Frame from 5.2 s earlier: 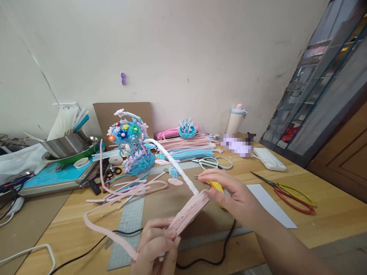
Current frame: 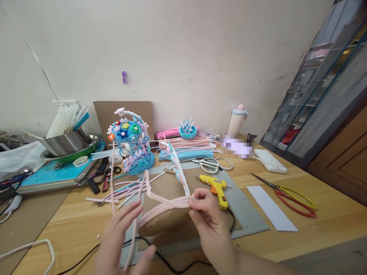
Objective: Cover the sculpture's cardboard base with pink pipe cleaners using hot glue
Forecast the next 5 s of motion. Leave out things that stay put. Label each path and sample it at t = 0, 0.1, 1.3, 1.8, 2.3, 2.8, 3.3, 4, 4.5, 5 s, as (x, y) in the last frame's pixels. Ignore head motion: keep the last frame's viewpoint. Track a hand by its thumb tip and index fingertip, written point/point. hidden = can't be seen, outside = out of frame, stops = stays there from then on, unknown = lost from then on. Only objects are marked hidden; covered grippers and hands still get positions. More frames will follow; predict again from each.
sculpture with round cardboard base: (165, 215) (167, 223) (179, 214) (179, 213) (179, 214) (179, 216) stops
yellow hot glue gun: (216, 185) (216, 185) (215, 185) (226, 170) (245, 205) (235, 215) (232, 206) (229, 204) (225, 208) (222, 211)
long pink pipe cleaner: (149, 191) (138, 204) (135, 185) (142, 184) (133, 183) (117, 187) (124, 185) (120, 186) (129, 183) (120, 185)
left hand: (145, 238)/(142, 210) (164, 234)/(161, 204) (172, 199)/(175, 199) (167, 193)/(170, 200) (167, 193)/(171, 198) (167, 195)/(172, 197) (172, 196)/(178, 201) (169, 195)/(176, 200) (167, 189)/(176, 196) (167, 188)/(177, 196)
right hand: (195, 208)/(189, 208) (194, 217)/(189, 218) (216, 184)/(225, 196) (221, 180)/(223, 185) (240, 214)/(227, 218) (222, 222)/(223, 228) (221, 215)/(225, 223) (218, 214)/(220, 219) (214, 218)/(211, 219) (211, 221)/(218, 230)

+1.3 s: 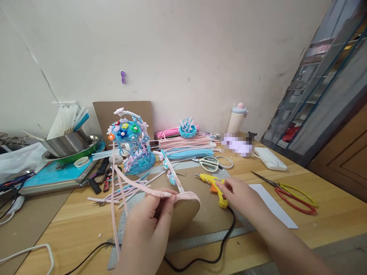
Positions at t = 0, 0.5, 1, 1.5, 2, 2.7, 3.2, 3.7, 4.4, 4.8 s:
yellow hot glue gun: (214, 183) (225, 169) (244, 203) (234, 213) (231, 204) (228, 202) (224, 206) (221, 209) (217, 219) (215, 221)
long pink pipe cleaner: (135, 184) (142, 183) (133, 182) (116, 187) (124, 185) (119, 185) (129, 183) (119, 184) (125, 181) (131, 181)
left hand: (171, 198)/(175, 198) (166, 192)/(170, 198) (167, 192)/(171, 197) (167, 194)/(171, 195) (171, 194)/(177, 200) (168, 193)/(175, 199) (166, 188)/(175, 194) stops
right hand: (216, 182)/(225, 194) (221, 178)/(223, 183) (239, 212)/(226, 216) (221, 219)/(222, 225) (221, 213)/(224, 221) (217, 212)/(219, 217) (214, 216)/(211, 217) (210, 219)/(218, 227) (207, 234)/(213, 246) (203, 228)/(219, 244)

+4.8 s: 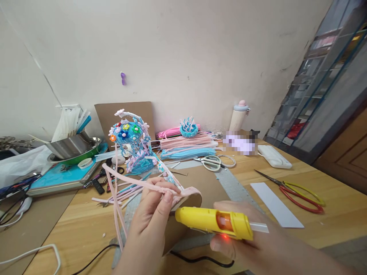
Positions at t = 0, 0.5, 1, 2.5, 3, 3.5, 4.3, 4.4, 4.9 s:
sculpture with round cardboard base: (178, 211) (181, 210) (180, 214) (183, 226) (182, 227) (178, 225) stops
yellow hot glue gun: (217, 222) (224, 240) (231, 176) (217, 184) stops
long pink pipe cleaner: (132, 182) (133, 182) (129, 185) hidden hidden hidden (135, 262) (135, 262) (140, 263)
right hand: (205, 229)/(221, 245) (210, 263)/(228, 256) (225, 176)/(220, 184) (194, 224)/(190, 212) (195, 219)/(191, 208) (200, 220)/(192, 220) (202, 218)/(183, 221) (202, 217)/(183, 220) (202, 216)/(184, 212)

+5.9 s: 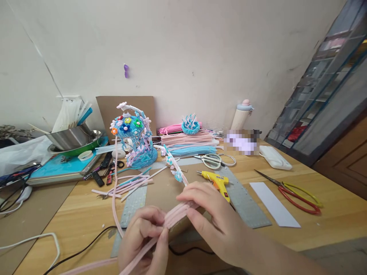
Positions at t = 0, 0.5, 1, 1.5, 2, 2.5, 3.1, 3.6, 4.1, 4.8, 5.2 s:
long pink pipe cleaner: (138, 257) (142, 257) (151, 262) (153, 259) (152, 259) (151, 261) (149, 258) (148, 259) (146, 259) stops
left hand: (161, 226)/(163, 239) (162, 226)/(165, 238) (172, 233)/(180, 218) (171, 227)/(179, 222) (169, 227)/(178, 222) (170, 229)/(177, 225) (173, 231)/(175, 226) (169, 228)/(174, 228) (168, 226)/(173, 226) (167, 226)/(171, 224) (166, 226)/(170, 225)
right hand: (189, 209)/(180, 206) (179, 209)/(189, 215) (178, 208)/(189, 216) (186, 196)/(176, 198) (189, 197)/(183, 193) (190, 199)/(187, 207) (189, 226)/(178, 236) (192, 215)/(179, 226) (221, 218)/(220, 230) (218, 176)/(221, 176) (219, 173)/(220, 177)

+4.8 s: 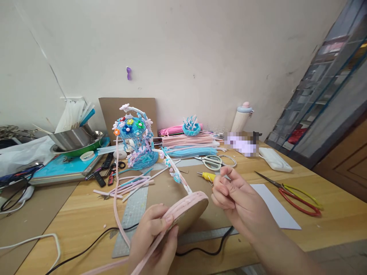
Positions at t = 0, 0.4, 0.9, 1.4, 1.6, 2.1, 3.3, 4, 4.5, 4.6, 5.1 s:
sculpture with round cardboard base: (185, 215) (184, 214) (184, 214) (182, 213) (184, 214) (184, 214) (183, 220) (182, 223) (178, 217) stops
long pink pipe cleaner: (147, 257) (147, 256) (148, 255) (147, 256) (149, 257) (150, 259) (157, 263) (159, 264) (158, 259) (157, 259) (155, 261)
left hand: (169, 225)/(173, 224) (168, 226)/(172, 224) (168, 225)/(172, 224) (167, 227)/(171, 224) (168, 227)/(172, 225) (165, 230)/(170, 227) (169, 234)/(175, 232) (172, 234)/(179, 235) (171, 232)/(178, 227) (169, 232)/(177, 228) (174, 235)/(177, 225)
right hand: (219, 177)/(222, 177) (220, 173)/(221, 178) (226, 170)/(228, 195) (213, 177)/(214, 185) (214, 187)/(222, 187) (221, 194)/(221, 184) (192, 204)/(189, 210) (190, 212)/(191, 217) (191, 224)/(178, 216) (193, 225)/(178, 213) (186, 231)/(176, 219)

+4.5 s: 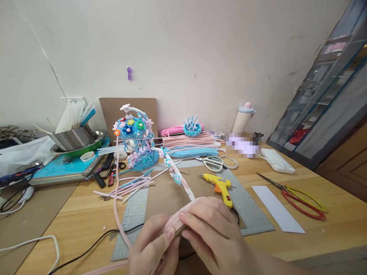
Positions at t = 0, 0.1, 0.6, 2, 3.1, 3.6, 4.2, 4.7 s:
long pink pipe cleaner: (158, 264) (158, 264) (156, 266) (152, 260) hidden hidden (155, 263) (154, 263)
left hand: (172, 236)/(179, 232) (170, 235)/(178, 232) (175, 239)/(179, 229) (166, 232)/(171, 227) unknown
right hand: (193, 228)/(179, 219) (195, 229)/(179, 217) (188, 236)/(177, 223) (202, 216)/(202, 186) (227, 202)/(220, 202) (239, 179)/(247, 201) (218, 191)/(218, 179) (208, 205)/(205, 211)

